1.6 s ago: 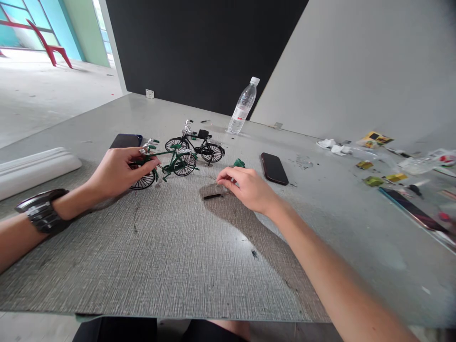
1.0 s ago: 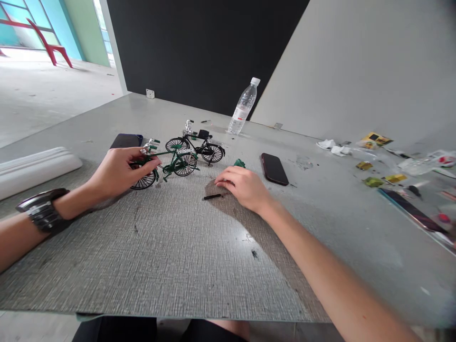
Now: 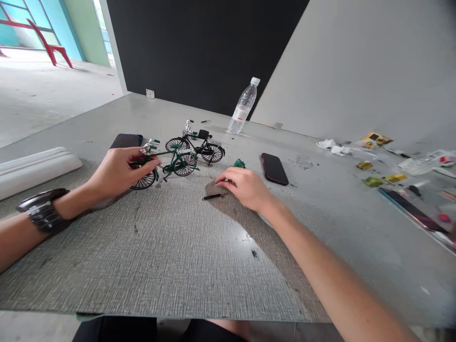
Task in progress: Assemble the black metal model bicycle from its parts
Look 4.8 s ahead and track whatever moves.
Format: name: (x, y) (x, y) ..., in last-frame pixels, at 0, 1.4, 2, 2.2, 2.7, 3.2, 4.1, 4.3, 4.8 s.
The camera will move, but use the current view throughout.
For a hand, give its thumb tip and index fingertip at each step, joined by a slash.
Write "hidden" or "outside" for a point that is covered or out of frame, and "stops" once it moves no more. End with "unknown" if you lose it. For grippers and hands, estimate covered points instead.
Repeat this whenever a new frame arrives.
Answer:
right hand: (220, 182)/(216, 186) (222, 183)/(216, 185) (221, 184)/(217, 187) (220, 185)/(217, 188) (220, 186)/(217, 187) (219, 186)/(216, 189) (225, 175)/(218, 178) (225, 177)/(218, 176) (220, 181)/(215, 182)

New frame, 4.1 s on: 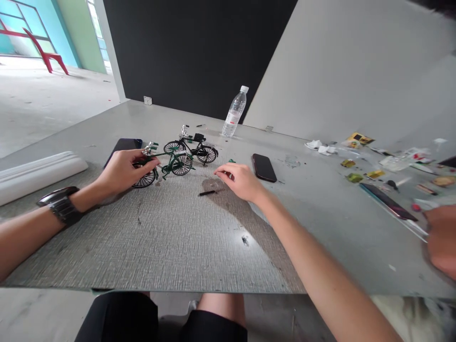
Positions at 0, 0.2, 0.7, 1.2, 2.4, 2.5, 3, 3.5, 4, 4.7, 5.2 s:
green miniature saddlebag: (232, 161) (232, 161) (232, 161) (232, 161) (232, 161) (232, 161) (215, 160) (196, 158) (181, 162) (188, 157) (191, 156)
left hand: (159, 161)/(151, 167) (159, 161)/(151, 167) (159, 162)/(147, 169) (159, 161)/(146, 169) (161, 159)/(157, 166) (162, 160)/(156, 166) (164, 164)/(162, 165) (163, 161)/(162, 167) (165, 163)/(162, 168) (162, 159)/(161, 165) (159, 155)/(160, 161)
right hand: (219, 172)/(213, 176) (219, 174)/(212, 174) (214, 178)/(210, 179) (209, 182)/(208, 177) (203, 185)/(205, 182) (199, 194)/(203, 186) (219, 158)/(220, 158) (202, 157)/(198, 153) (189, 160)/(184, 155) (191, 166)/(198, 145) (188, 170)/(202, 149)

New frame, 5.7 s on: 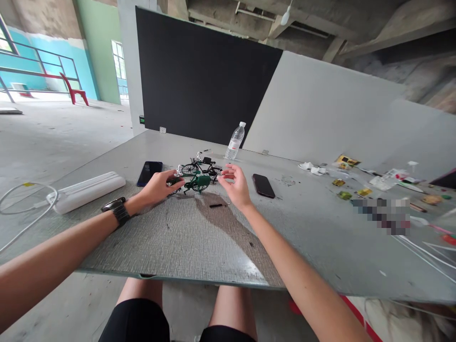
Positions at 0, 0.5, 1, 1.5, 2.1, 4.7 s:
black miniature saddlebag: (207, 161) (207, 161) (211, 160) (231, 160) (219, 170) (217, 171)
left hand: (185, 182)/(179, 183) (172, 167)/(174, 166) (165, 161)/(168, 166) (159, 157)/(164, 165) stops
right hand: (218, 176)/(226, 166) (227, 149)/(226, 148) (211, 163)/(209, 160) (231, 159)/(228, 156) (219, 169)/(218, 167) unknown

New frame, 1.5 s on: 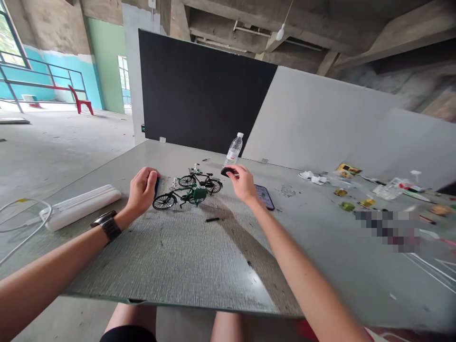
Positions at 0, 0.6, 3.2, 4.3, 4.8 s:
black miniature saddlebag: (227, 172) (215, 182) stops
right hand: (227, 171)/(225, 167) (215, 181)/(214, 178) unknown

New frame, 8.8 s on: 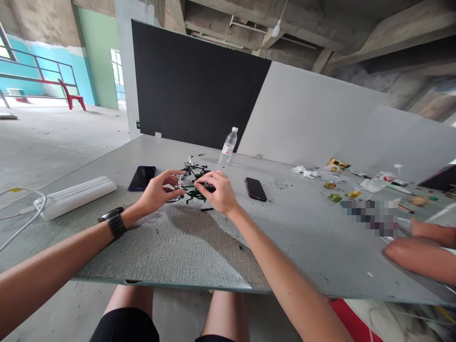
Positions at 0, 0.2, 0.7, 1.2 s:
green model bicycle: (188, 192) (193, 189) (225, 171) (229, 160)
left hand: (185, 190)/(184, 175) (186, 190)/(182, 172) (180, 182)/(179, 179) (178, 181)/(178, 179)
right hand: (196, 185)/(195, 185) (203, 179)/(202, 181) (231, 160)/(229, 163) (241, 148)/(239, 150)

